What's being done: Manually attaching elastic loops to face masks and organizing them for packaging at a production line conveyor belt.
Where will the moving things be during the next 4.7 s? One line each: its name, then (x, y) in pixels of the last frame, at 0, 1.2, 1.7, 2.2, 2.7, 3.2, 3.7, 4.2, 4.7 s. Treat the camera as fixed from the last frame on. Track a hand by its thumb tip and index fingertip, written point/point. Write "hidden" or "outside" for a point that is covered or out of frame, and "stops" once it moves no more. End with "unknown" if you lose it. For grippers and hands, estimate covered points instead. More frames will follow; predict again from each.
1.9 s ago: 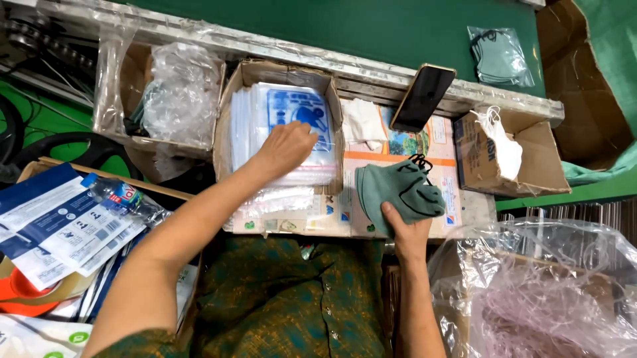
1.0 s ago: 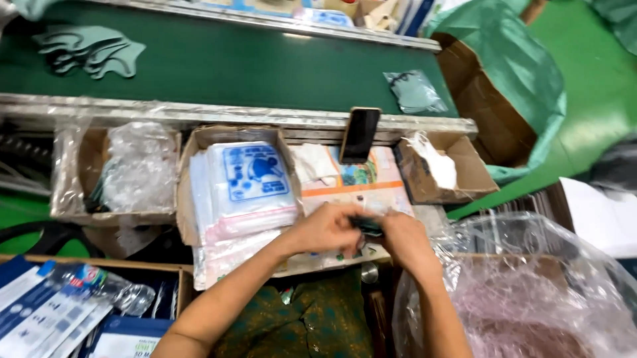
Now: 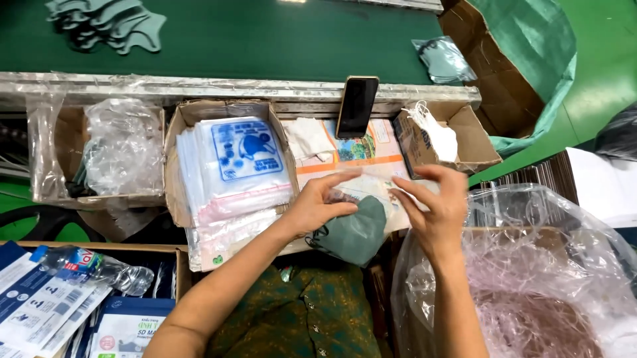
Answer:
stack of green face masks: (350, 232) (370, 244) (355, 252) (387, 73) (406, 41) stops
clear plastic bag: (353, 219) (369, 233) (354, 248) (388, 75) (407, 41) stops
stack of green face masks: (108, 25) (108, 25) (108, 25) (108, 25) (195, 21) (347, 194) (362, 189) (347, 215) (345, 229)
left hand: (354, 208)/(361, 173) (373, 227)/(378, 185) (315, 199)/(322, 205) (259, 58)/(227, 9) (212, 49)/(211, 39) (342, 203)/(329, 158) (364, 230)/(360, 199) (353, 235)/(343, 184) (346, 241)/(359, 198)
right hand: (396, 191)/(400, 177) (415, 243)/(425, 207) (411, 224)/(397, 221) (410, 102)/(420, 91) (379, 163)/(379, 151) (365, 189)/(365, 157) (379, 201)/(392, 184) (352, 225)/(359, 192) (341, 223)/(348, 194)

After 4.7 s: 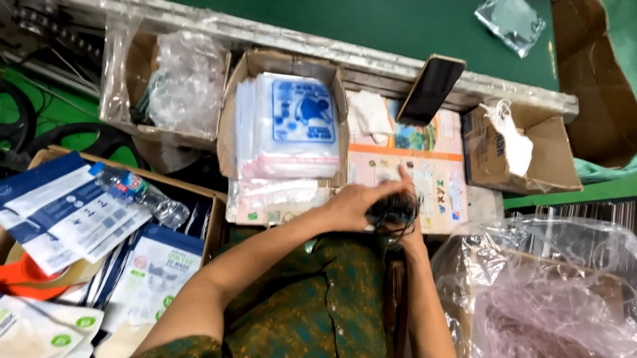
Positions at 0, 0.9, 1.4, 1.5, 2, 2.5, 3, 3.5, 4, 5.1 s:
stack of green face masks: (392, 211) (402, 199) (404, 205) (398, 205) (381, 182) (394, 185) (379, 201) (381, 219) (388, 229) (388, 254)
clear plastic bag: hidden (298, 124) (295, 122) (303, 108) (376, 188) (391, 192) (380, 193) (386, 207) (391, 217) (394, 244)
left hand: (380, 224)/(406, 183) (314, 143)/(307, 142) (315, 120)/(311, 122) (322, 117)/(318, 120) (372, 173)/(377, 131) (380, 213)/(394, 123) (384, 193)/(399, 168) (386, 190)/(398, 158) (391, 213)/(406, 171) (405, 238)/(424, 210)
right hand: (377, 205)/(392, 176) (389, 213)/(402, 202) (391, 219)/(401, 211) (385, 222)/(398, 207) (389, 177)/(402, 174) (404, 208)/(422, 193) (398, 201)/(403, 186) (441, 184)/(450, 179) (564, 225)/(554, 215) (441, 264)/(441, 239)

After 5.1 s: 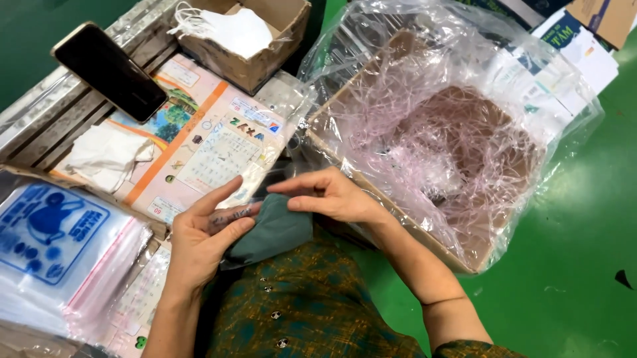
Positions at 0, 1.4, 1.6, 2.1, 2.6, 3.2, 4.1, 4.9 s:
stack of green face masks: (271, 231) outside stops
clear plastic bag: (264, 221) outside stops
stack of green face masks: outside outside outside (26, 249) (163, 175) (157, 212) (228, 259) (197, 222)
left hand: (251, 222)/(240, 180) outside outside (136, 192)/(129, 154) (211, 217)/(203, 171) (222, 211)/(213, 196) (247, 223)/(250, 187) (104, 217)/(107, 217)
right hand: (292, 206)/(273, 187) (179, 82)/(156, 26) (210, 129)/(194, 110) (151, 150)/(124, 118) (245, 123)/(241, 101) (234, 176)/(232, 146) (232, 227)/(191, 177) (244, 202)/(236, 166)

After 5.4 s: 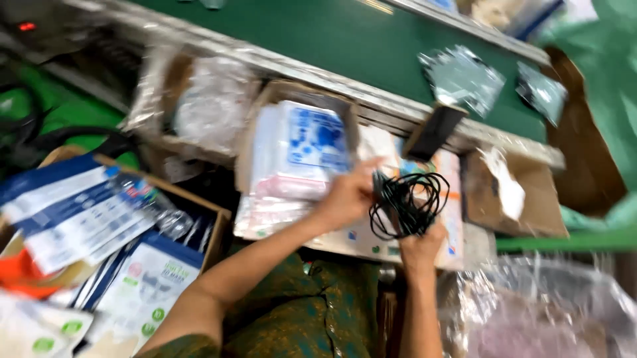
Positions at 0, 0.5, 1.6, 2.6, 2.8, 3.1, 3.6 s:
stack of green face masks: (406, 204) (417, 205) (388, 92) (401, 67) (492, 109) (575, 192) (499, 248)
clear plastic bag: (390, 209) (421, 203) (383, 107) (391, 85) (463, 122) (520, 194) (463, 241)
left hand: (377, 202)/(386, 169) (401, 216)/(412, 156) (388, 88)/(395, 72) (389, 73)/(391, 33) (465, 114)/(461, 77) (522, 172)/(521, 123) (404, 175)/(424, 161)
right hand: (402, 213)/(410, 203) (424, 213)/(430, 196) (418, 82)/(416, 70) (604, 321)/(601, 321) (560, 357)/(563, 349) (604, 225)/(582, 175) (536, 207)/(510, 192)

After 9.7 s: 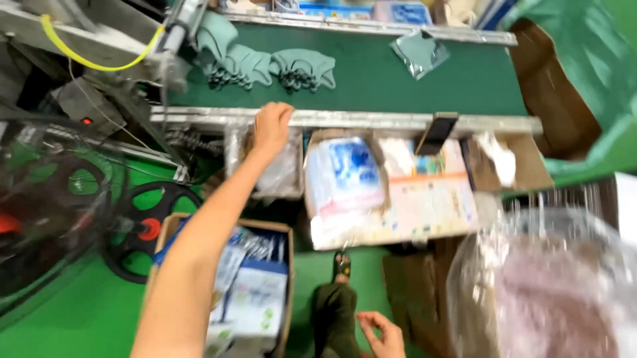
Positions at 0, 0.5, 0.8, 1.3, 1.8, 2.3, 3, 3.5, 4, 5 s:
single green face mask: hidden (335, 81) (335, 81) (355, 100) (388, 99) (404, 114) (405, 171) (395, 174) (359, 89) (381, 96)
stack of green face masks: (239, 68) (239, 68) (239, 68) (239, 68) (239, 68) (239, 68) (239, 68) (284, 102) (278, 110) (369, 115)
left hand: (290, 116)/(288, 116) (302, 106)/(302, 103) (313, 69)/(310, 73) (345, 106)/(362, 92) (378, 88)/(375, 89) (380, 104)/(379, 106) (385, 147)/(384, 147) (316, 122)/(287, 98) (311, 125)/(277, 100) (348, 148)/(343, 137)
right hand: (362, 323)/(359, 316) (410, 272)/(405, 266) (404, 200)/(401, 194) (391, 151)/(390, 144) (405, 105)/(411, 88) (438, 125)/(433, 125) (409, 168)/(406, 162) (405, 167)/(404, 164) (372, 107)/(377, 96) (376, 112)/(377, 105)

